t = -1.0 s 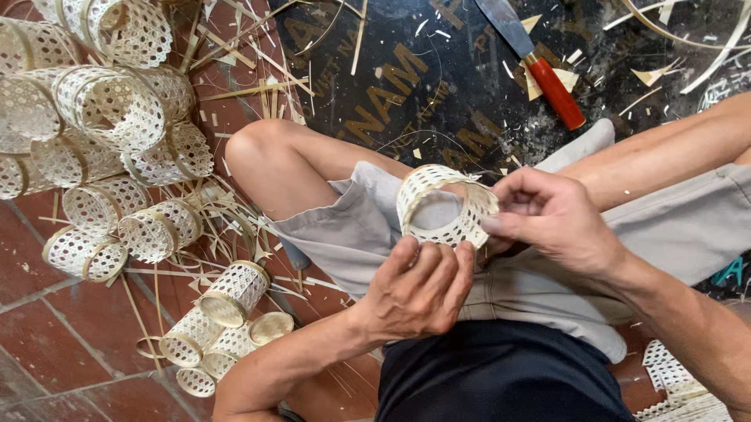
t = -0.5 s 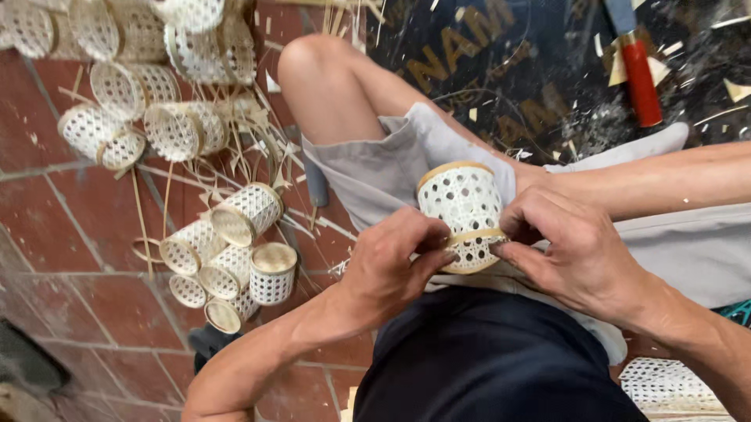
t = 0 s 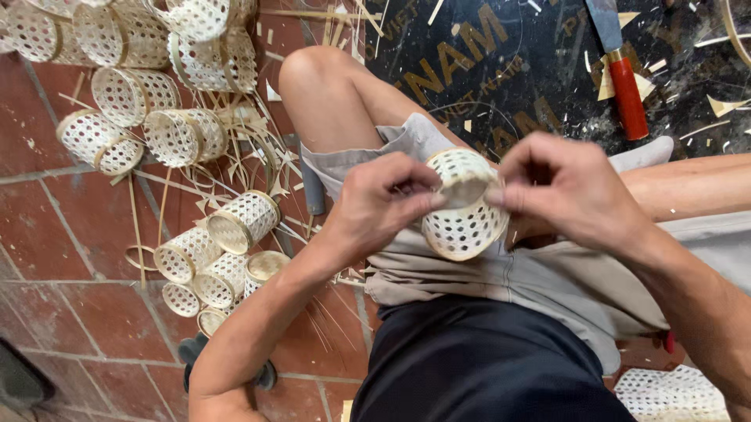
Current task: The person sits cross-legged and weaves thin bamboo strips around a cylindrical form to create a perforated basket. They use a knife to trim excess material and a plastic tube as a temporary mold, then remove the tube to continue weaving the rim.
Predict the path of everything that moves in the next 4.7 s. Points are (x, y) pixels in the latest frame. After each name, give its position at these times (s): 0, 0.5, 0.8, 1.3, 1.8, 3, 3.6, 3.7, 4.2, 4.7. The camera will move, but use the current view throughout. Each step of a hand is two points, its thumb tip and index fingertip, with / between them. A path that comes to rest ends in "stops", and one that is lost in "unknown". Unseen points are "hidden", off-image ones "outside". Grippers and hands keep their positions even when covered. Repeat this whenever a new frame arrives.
perforated woven bamboo basket: (464, 205) (483, 193) (476, 186) (466, 190) (444, 203) (435, 207) (432, 166) (423, 181) (416, 205) (424, 215)
left hand: (443, 204)/(437, 186) (475, 184)/(481, 156) (474, 181)/(483, 158) (446, 194)/(465, 154) (428, 213)/(439, 196) (421, 211)/(428, 185) (457, 231)/(467, 211) (431, 240)/(433, 222) (412, 254)/(411, 246) (425, 269)/(420, 265)
right hand: (491, 198)/(503, 182) (516, 199)/(523, 171) (529, 188)/(517, 150) (528, 190)/(495, 152) (470, 205)/(461, 193) (474, 192)/(464, 176) (475, 200)/(481, 184) (462, 218)/(465, 198) (448, 254)/(436, 237) (451, 265)/(444, 251)

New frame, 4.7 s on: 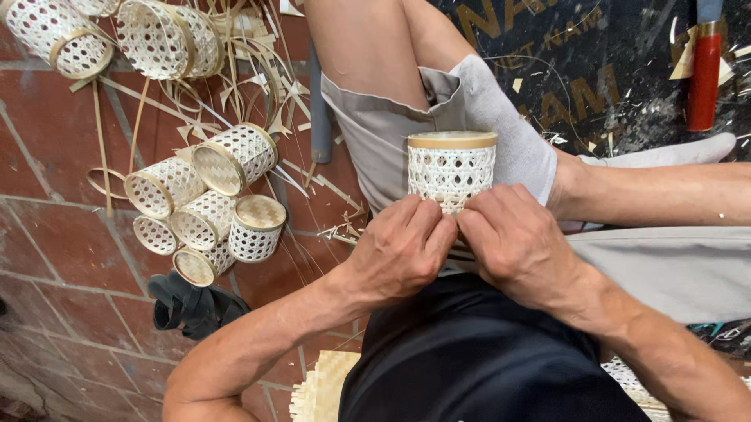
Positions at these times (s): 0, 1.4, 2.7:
perforated woven bamboo basket: (452, 179) (437, 127) (440, 97)
left hand: (443, 239)/(438, 234) (431, 123)/(425, 101) (403, 74)/(432, 30)
right hand: (471, 238)/(468, 222) (475, 150)/(481, 119) (479, 84)/(458, 37)

